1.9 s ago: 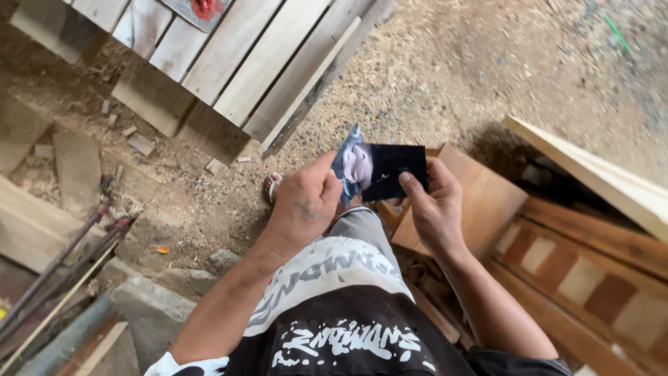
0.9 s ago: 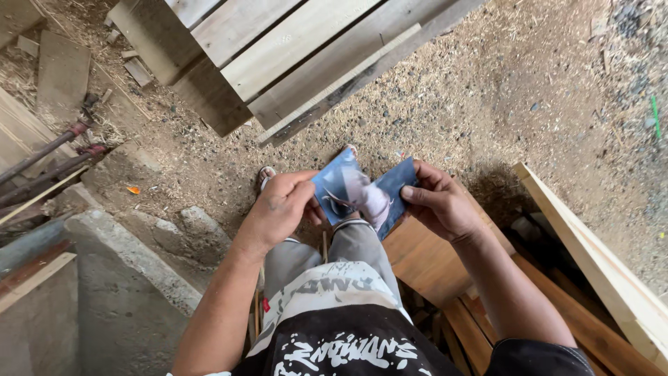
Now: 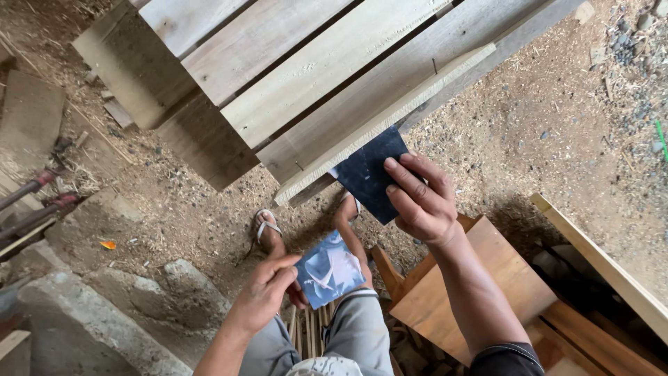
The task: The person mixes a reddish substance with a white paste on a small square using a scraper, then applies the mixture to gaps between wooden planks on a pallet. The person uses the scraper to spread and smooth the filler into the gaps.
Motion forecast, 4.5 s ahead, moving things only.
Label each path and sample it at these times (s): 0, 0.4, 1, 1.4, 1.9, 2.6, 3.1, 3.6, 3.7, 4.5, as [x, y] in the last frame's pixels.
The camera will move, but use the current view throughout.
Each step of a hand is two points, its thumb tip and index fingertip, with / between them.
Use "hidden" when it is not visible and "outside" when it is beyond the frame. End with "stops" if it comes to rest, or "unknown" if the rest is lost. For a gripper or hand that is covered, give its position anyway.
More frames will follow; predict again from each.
square metal scraper: [330, 269] [336, 268] [353, 196] [340, 215] [346, 206] [354, 196] [314, 216] [311, 224] [310, 226] [326, 225]
square metal scraper: [374, 174] [378, 181] [408, 190] [378, 194] [367, 196] [438, 187] [361, 186] [361, 189] [363, 193] [417, 143]
left hand: [294, 267]/[307, 258] [301, 263]/[312, 255] [332, 207]/[350, 195] [325, 207]/[340, 192] [322, 203]/[332, 208] [323, 206]/[339, 195] [285, 225]/[296, 217] [282, 234]/[294, 226] [282, 235]/[294, 228] [299, 234]/[311, 227]
right hand: [394, 192]/[393, 187] [397, 198]/[397, 198] [428, 201]/[426, 175] [393, 207]/[397, 183] [380, 212]/[389, 189] [455, 207]/[463, 190] [373, 200]/[384, 184] [372, 202]/[385, 187] [375, 208]/[386, 190] [411, 171]/[413, 158]

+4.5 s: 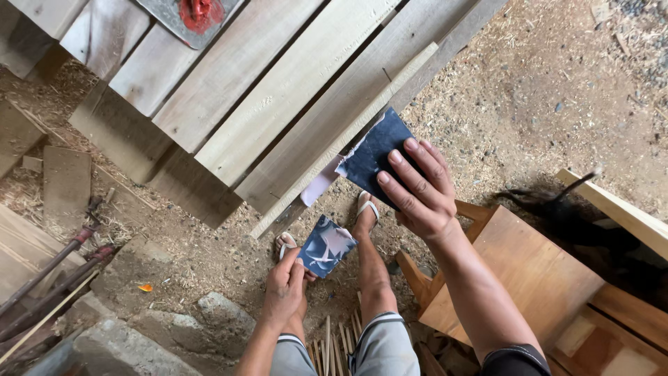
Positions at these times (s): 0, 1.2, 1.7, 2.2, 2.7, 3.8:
square metal scraper: [326, 247] [327, 251] [345, 264] [331, 272] [355, 253] [375, 251]
square metal scraper: [380, 157] [383, 168] [377, 184] [355, 191] [404, 155] [395, 142]
left hand: [300, 260]/[312, 251] [301, 267]/[312, 260] [324, 286]/[336, 284] [309, 293]/[316, 286] [336, 276]/[349, 272] [357, 274]/[366, 265]
right hand: [381, 185]/[378, 173] [407, 193]/[380, 178] [411, 213]/[376, 192] [368, 215]/[348, 197] [435, 179]/[402, 161] [420, 174]/[393, 154]

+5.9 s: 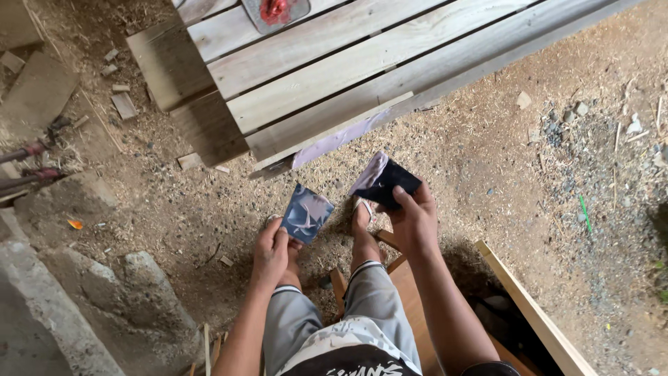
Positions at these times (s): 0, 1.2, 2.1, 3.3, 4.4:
square metal scraper: [307, 213] [259, 291] [158, 304] [195, 303] [212, 304]
square metal scraper: [385, 182] [395, 260] [251, 320] outside [311, 271]
left hand: [286, 227]/[298, 225] [207, 315]/[232, 316] [98, 294]/[133, 293] [146, 298]/[178, 295] [160, 285]/[195, 275]
right hand: [397, 188]/[398, 177] [418, 284]/[414, 254] [275, 331]/[273, 312] outside [343, 257]/[321, 235]

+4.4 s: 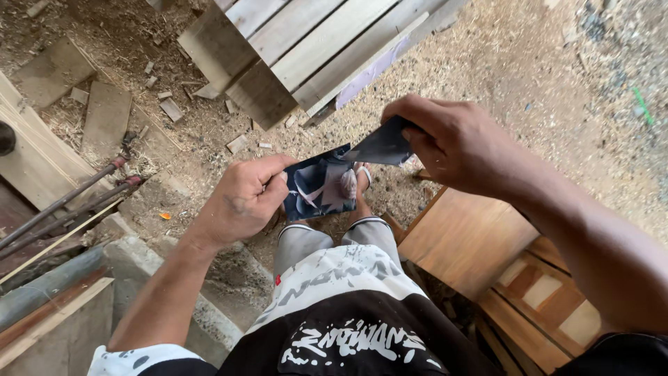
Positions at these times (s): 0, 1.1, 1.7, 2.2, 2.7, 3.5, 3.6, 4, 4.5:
square metal scraper: [319, 185] [306, 181] [277, 204] [288, 205] [290, 196] [299, 187] [298, 185] stops
square metal scraper: [381, 145] [380, 160] [344, 129] [345, 128] [375, 154] [330, 170] [326, 168] [323, 184] [331, 196]
left hand: [286, 174]/[303, 169] [283, 177]/[295, 181] [256, 200]/[263, 209] [267, 202]/[274, 211] [271, 195]/[280, 199] [273, 199]/[281, 190] [274, 199]/[281, 187] [282, 196]/[286, 181] [290, 195]/[292, 178]
right hand: [402, 129]/[383, 117] [397, 159]/[395, 145] [348, 149]/[338, 137] [349, 148]/[336, 139] [380, 170]/[376, 160] [347, 175]/[337, 167] [346, 173]/[337, 164] [346, 187]/[339, 180] [349, 199]/[345, 192]

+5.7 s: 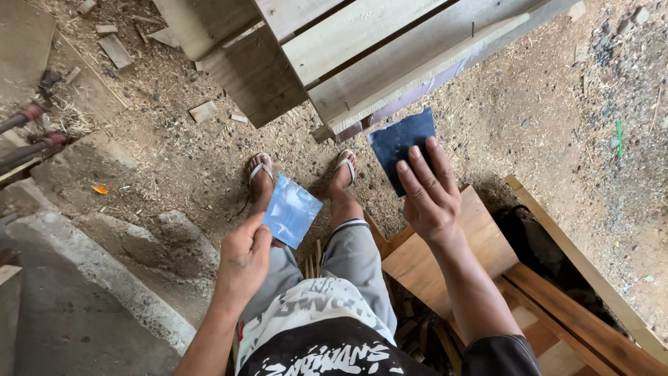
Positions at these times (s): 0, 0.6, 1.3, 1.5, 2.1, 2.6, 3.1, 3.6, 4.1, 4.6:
square metal scraper: [291, 212] [298, 210] [238, 242] [187, 246] [191, 243] [248, 229] [270, 213] [280, 214] [299, 211] [303, 210]
square metal scraper: [404, 148] [386, 136] [505, 270] [504, 286] [458, 242] [391, 160] [430, 129] [383, 143] [438, 127] [449, 129]
left hand: [265, 225]/[279, 229] [275, 221]/[285, 215] [194, 261]/[217, 254] [135, 270]/[163, 255] [148, 264]/[168, 250] [210, 251]/[226, 237] [230, 237]/[249, 224] [243, 234]/[260, 226] [263, 231]/[282, 224] [267, 227]/[283, 222]
right hand: [412, 174]/[399, 159] [394, 162]/[380, 151] [527, 288]/[524, 272] [520, 307]/[528, 297] [476, 243]/[478, 235] [403, 152]/[409, 145] [444, 123]/[444, 121] [397, 134]/[398, 132] [452, 116]/[450, 116] [468, 124]/[467, 118]

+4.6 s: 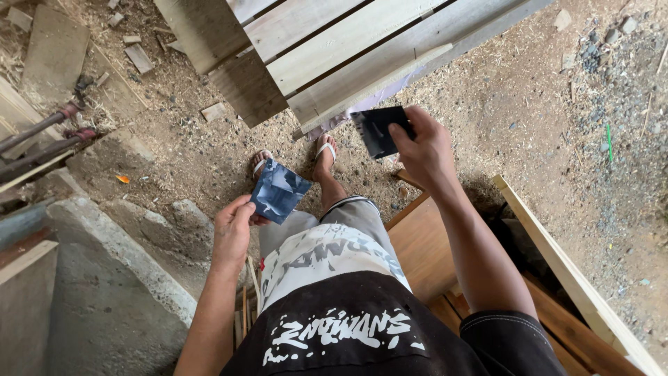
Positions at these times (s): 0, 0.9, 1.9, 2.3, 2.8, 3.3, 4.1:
square metal scraper: [279, 191] [223, 179] [221, 187] [229, 193] [235, 200] [232, 189] [201, 187]
square metal scraper: [382, 132] [361, 130] [327, 164] [337, 161] [351, 164] [366, 197] [337, 178]
left hand: [250, 203]/[263, 200] [190, 184]/[204, 183] [189, 190]/[204, 185] [198, 197]/[211, 199] [206, 206]/[219, 207] [202, 196]/[215, 196] [171, 198]/[186, 193]
right hand: [394, 128]/[396, 124] [350, 141]/[353, 125] [316, 185]/[314, 169] [329, 183]/[326, 170] [346, 189]/[343, 175] [378, 202]/[379, 195] [349, 179]/[351, 172]

